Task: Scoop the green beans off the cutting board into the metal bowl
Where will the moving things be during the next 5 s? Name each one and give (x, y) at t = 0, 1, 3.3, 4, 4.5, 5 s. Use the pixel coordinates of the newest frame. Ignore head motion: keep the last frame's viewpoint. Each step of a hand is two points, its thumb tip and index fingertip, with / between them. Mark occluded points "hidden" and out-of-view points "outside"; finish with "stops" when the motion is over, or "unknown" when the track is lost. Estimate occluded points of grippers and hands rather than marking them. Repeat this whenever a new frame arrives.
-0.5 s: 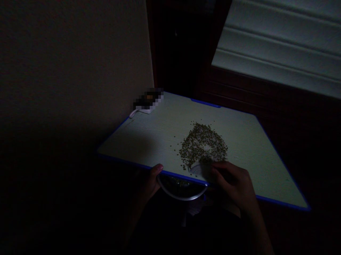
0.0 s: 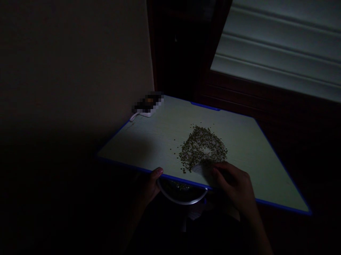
small clear plastic scoop: (202, 169) (198, 172) (187, 172) stops
right hand: (214, 172)/(211, 168) (211, 174)/(206, 169) (202, 173)/(195, 168) (202, 175)/(196, 170) stops

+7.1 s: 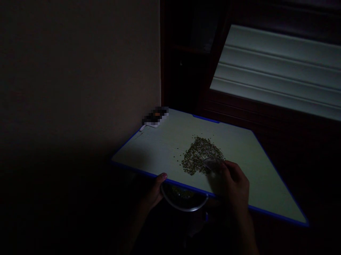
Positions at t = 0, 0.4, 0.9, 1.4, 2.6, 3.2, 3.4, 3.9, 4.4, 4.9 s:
small clear plastic scoop: (213, 166) (204, 168) (206, 171) (204, 172) (202, 173) (204, 173) (203, 177) (201, 174) (204, 173) (204, 177)
right hand: (222, 166)/(220, 164) (211, 171)/(208, 169) (218, 169)/(215, 169) (215, 171)/(212, 170) (213, 172)/(210, 171) (215, 172)/(211, 171) (212, 174)/(208, 172) (211, 173)/(207, 172) (215, 172)/(211, 171) (215, 173)/(211, 172)

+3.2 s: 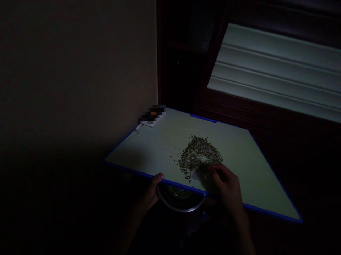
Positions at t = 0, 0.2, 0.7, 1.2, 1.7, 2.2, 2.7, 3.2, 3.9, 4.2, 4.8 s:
small clear plastic scoop: (201, 174) (200, 177) (198, 174) (201, 173) (201, 177) (198, 178) (199, 172) (200, 173) (199, 176) (197, 174) (196, 179)

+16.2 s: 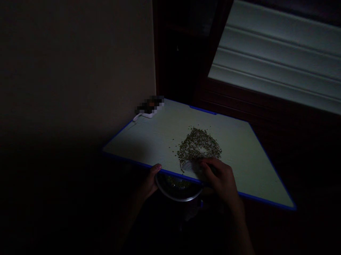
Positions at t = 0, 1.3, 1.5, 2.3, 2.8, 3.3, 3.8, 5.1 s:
small clear plastic scoop: (192, 166) (192, 167) (200, 159) (194, 163) (197, 160) (194, 164) (193, 163) (191, 165)
right hand: (203, 165)/(199, 164) (204, 165)/(201, 165) (210, 160)/(207, 159) (205, 162)/(201, 160) (208, 161)/(204, 159) (206, 163)/(202, 162) (205, 162)/(199, 160) (203, 164)/(199, 162)

